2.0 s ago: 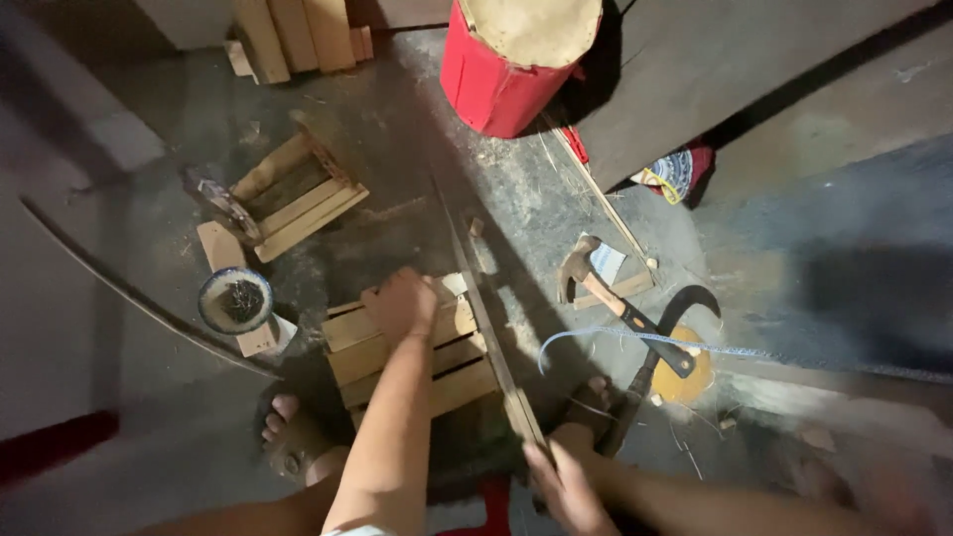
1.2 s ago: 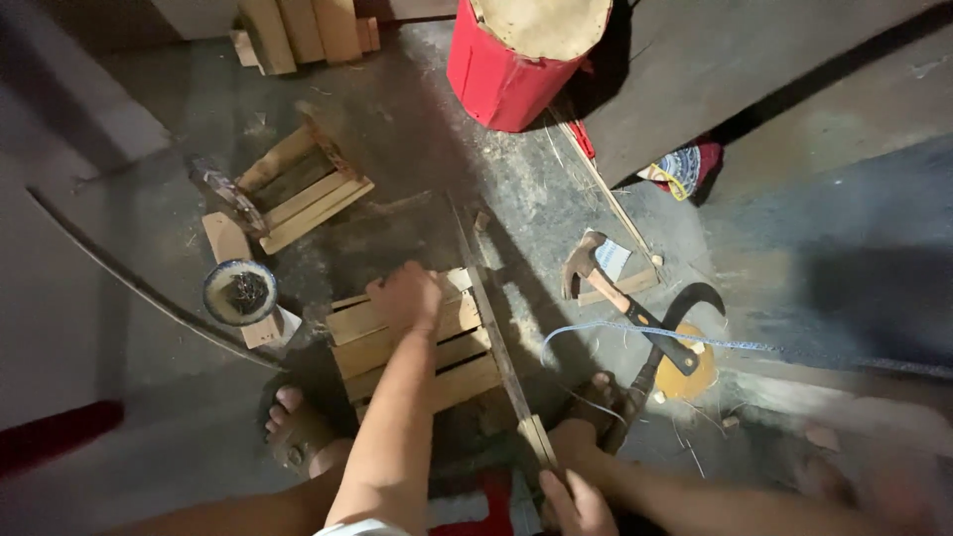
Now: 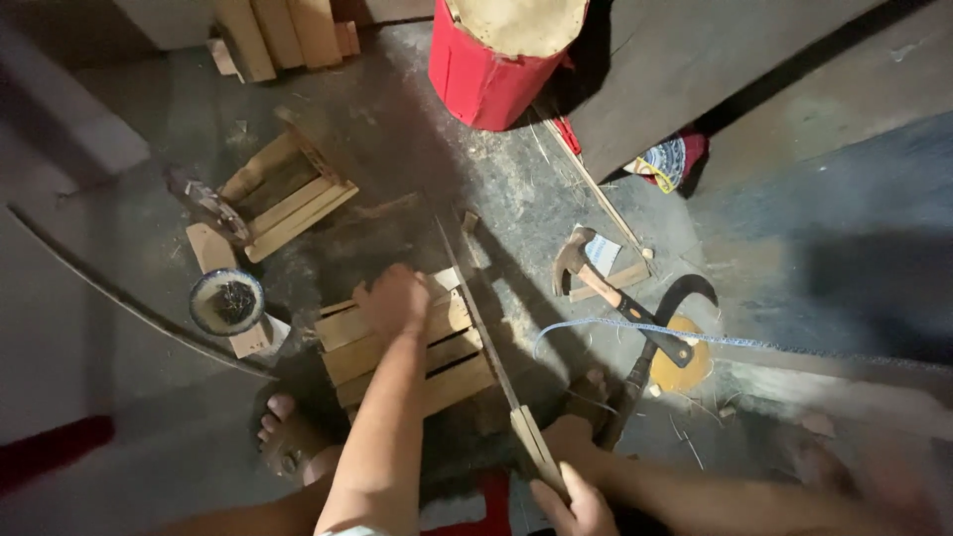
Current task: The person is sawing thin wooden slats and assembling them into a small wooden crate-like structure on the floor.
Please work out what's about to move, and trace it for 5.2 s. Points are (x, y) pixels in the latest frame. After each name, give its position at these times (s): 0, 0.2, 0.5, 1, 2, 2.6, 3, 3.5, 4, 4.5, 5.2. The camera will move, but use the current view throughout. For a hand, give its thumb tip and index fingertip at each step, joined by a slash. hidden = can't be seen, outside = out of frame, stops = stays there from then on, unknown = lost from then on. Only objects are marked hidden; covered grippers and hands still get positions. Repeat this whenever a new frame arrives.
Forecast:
hand saw with wooden handle: (493, 357) (480, 330) (462, 293) (491, 359) (497, 356) (494, 353) (493, 351) (495, 351) (493, 351) (490, 348) (456, 279)
right hand: (534, 480)/(536, 479) (519, 443)/(516, 446) (490, 385)/(511, 398) (524, 458)/(555, 463) (541, 486)/(559, 464) (543, 476)/(540, 472) (539, 478)/(544, 484) (539, 475)/(535, 466) (538, 477)/(537, 475) (534, 470)/(537, 476) (485, 372)/(498, 394)

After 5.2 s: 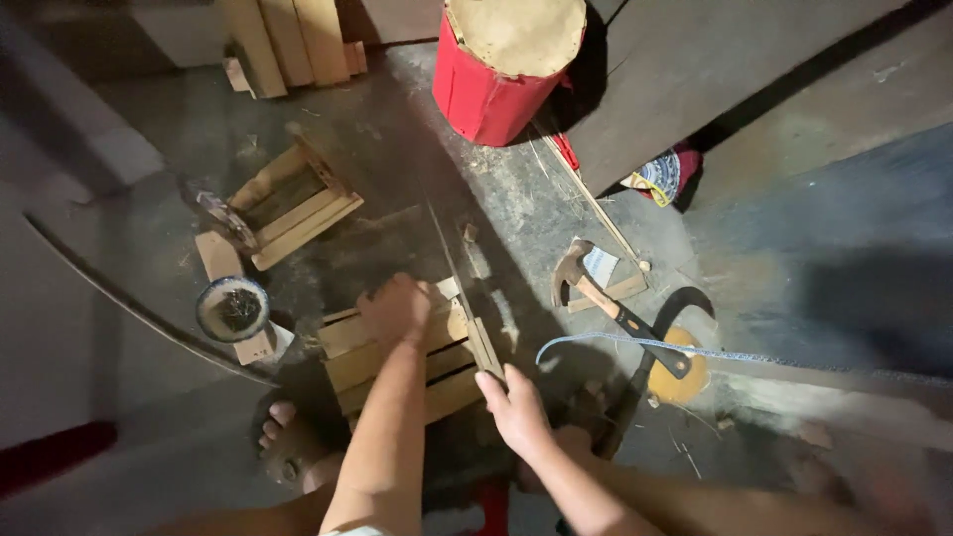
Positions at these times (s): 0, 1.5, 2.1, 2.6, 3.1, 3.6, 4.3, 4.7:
hand saw with wooden handle: (457, 286) (479, 309) (497, 324) (512, 335) (510, 344) stops
thin pale wooden slat: (401, 304) (400, 296) (412, 304) (408, 304) (441, 278) (440, 286) (450, 291) (443, 296)
left hand: (415, 283)/(408, 295) (411, 278)/(402, 289) (451, 304)/(420, 295) (421, 292)/(420, 289) (460, 291)/(458, 266) (473, 285)/(452, 289) (487, 286)/(483, 252) (469, 287)/(466, 294)
right hand: (484, 377)/(496, 400) (521, 430)/(528, 449) (531, 437)/(537, 460) (532, 425)/(538, 452) (523, 426)/(530, 454) (515, 429)/(522, 452) (511, 432)/(519, 456) (511, 433)/(521, 460)

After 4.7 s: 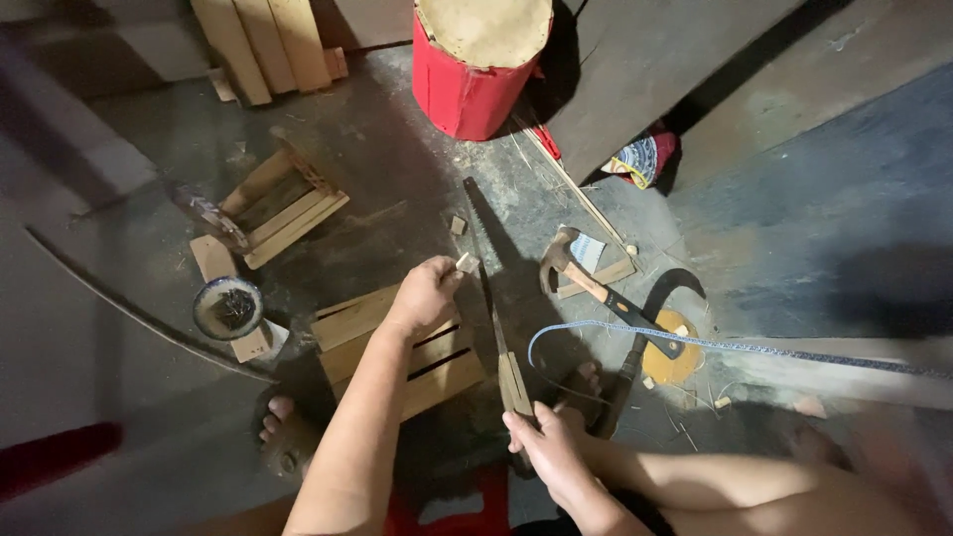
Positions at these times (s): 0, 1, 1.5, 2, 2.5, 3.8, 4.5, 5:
hand saw with wooden handle: (497, 325) (494, 326) (495, 326) (472, 315) (470, 325) (442, 270) (449, 282) (478, 339)
thin pale wooden slat: (435, 286) (406, 292) (401, 291) (393, 295) stops
left hand: (459, 276)/(457, 283) (412, 283)/(420, 286) (409, 276)/(408, 277) (399, 286)/(402, 282) (410, 268)/(403, 295) (402, 278)/(402, 296) (399, 282)/(407, 293) (407, 280)/(408, 289)
right hand: (508, 414)/(519, 438) (507, 417)/(508, 431) (505, 423)/(535, 401) (508, 431)/(506, 424) (508, 434)/(509, 421) (469, 353)/(480, 377) (488, 363)/(496, 391) (534, 439)/(531, 463)

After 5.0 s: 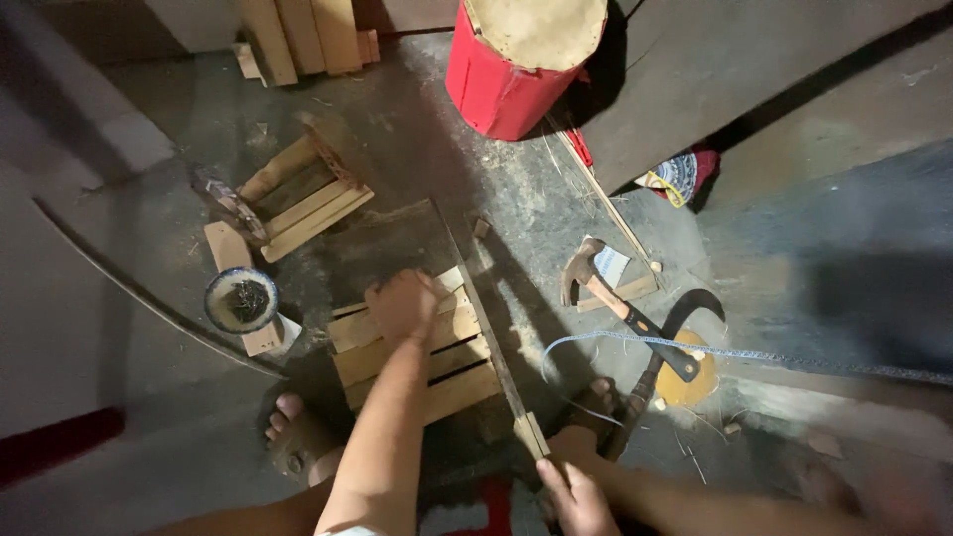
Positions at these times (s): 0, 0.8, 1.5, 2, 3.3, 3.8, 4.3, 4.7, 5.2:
hand saw with wooden handle: (493, 350) (470, 291) (477, 307) (471, 280) (477, 294) (492, 340) (498, 357) (496, 359) (489, 323)
right hand: (544, 460)/(539, 483) (484, 393)/(499, 396) (499, 412)/(503, 411) (497, 366)/(497, 390) (505, 377)/(507, 408) (527, 453)/(522, 471) (538, 480)/(538, 471) (535, 475)/(530, 473) (523, 423)/(533, 422)

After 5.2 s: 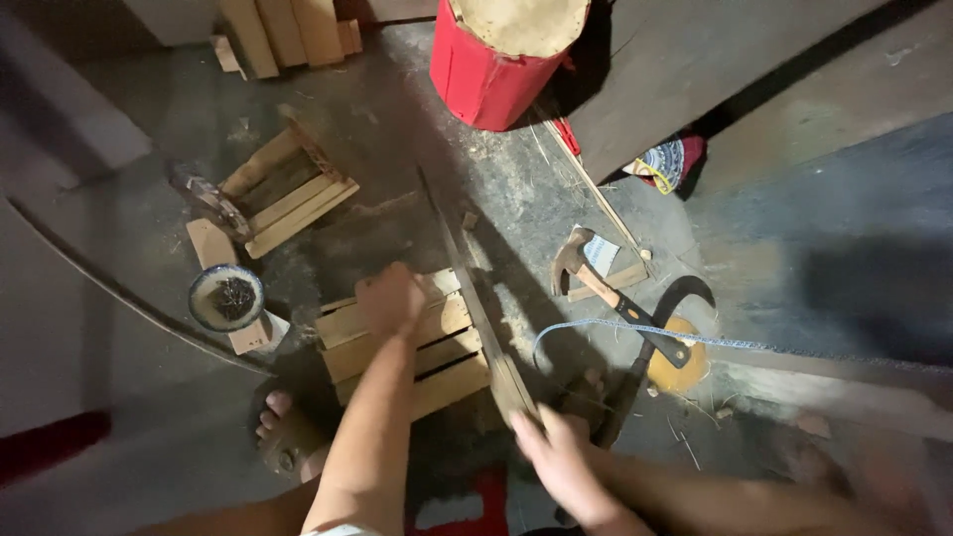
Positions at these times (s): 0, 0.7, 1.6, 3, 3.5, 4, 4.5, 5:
hand saw with wooden handle: (479, 314) (468, 292) (462, 279) (480, 332) (461, 276) (464, 279) (482, 331) (478, 327)
right hand: (515, 413)/(525, 413) (500, 388)/(504, 409) (488, 369)/(496, 380) (514, 445)/(509, 446) (480, 362)/(486, 386) (489, 364)/(508, 362) (521, 443)/(521, 449) (514, 438)/(505, 437)

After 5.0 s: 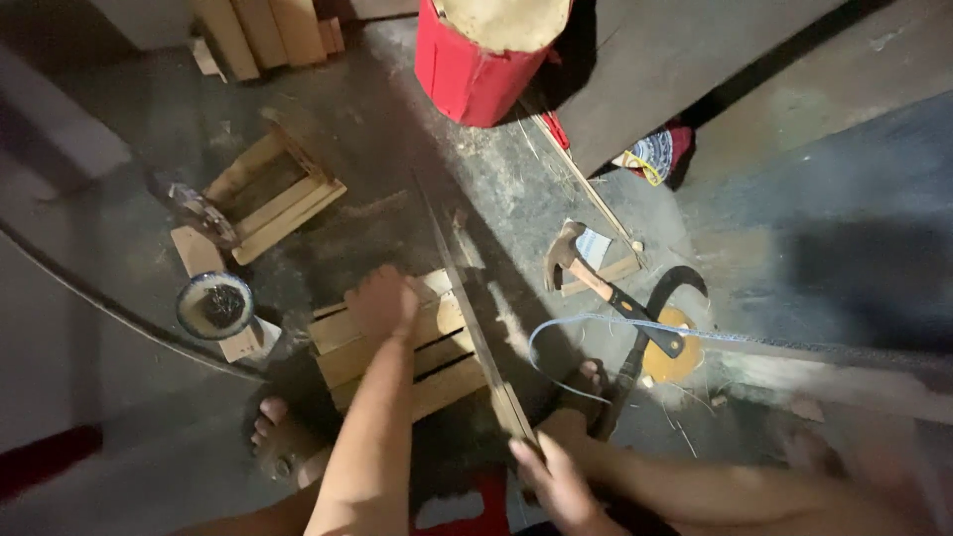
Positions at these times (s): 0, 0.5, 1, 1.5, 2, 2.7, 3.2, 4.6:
hand saw with wooden handle: (475, 328) (459, 272) (494, 325) (483, 328) (492, 355) (488, 358) (486, 355) (480, 337)
thin pale wooden slat: (389, 298) (391, 299) (402, 295) (403, 291) (466, 271) (462, 280) (457, 284) (415, 292)
left hand: (404, 279)/(396, 288) (400, 279)/(393, 288) (409, 274)/(398, 285) (412, 285)/(412, 292) (510, 279)/(492, 249) (499, 285)/(494, 262) (494, 271)/(500, 257) (443, 271)/(437, 261)
right hand: (514, 438)/(505, 437) (487, 346)/(494, 371) (521, 427)/(519, 430) (506, 419)/(506, 439) (499, 419)/(507, 440) stops

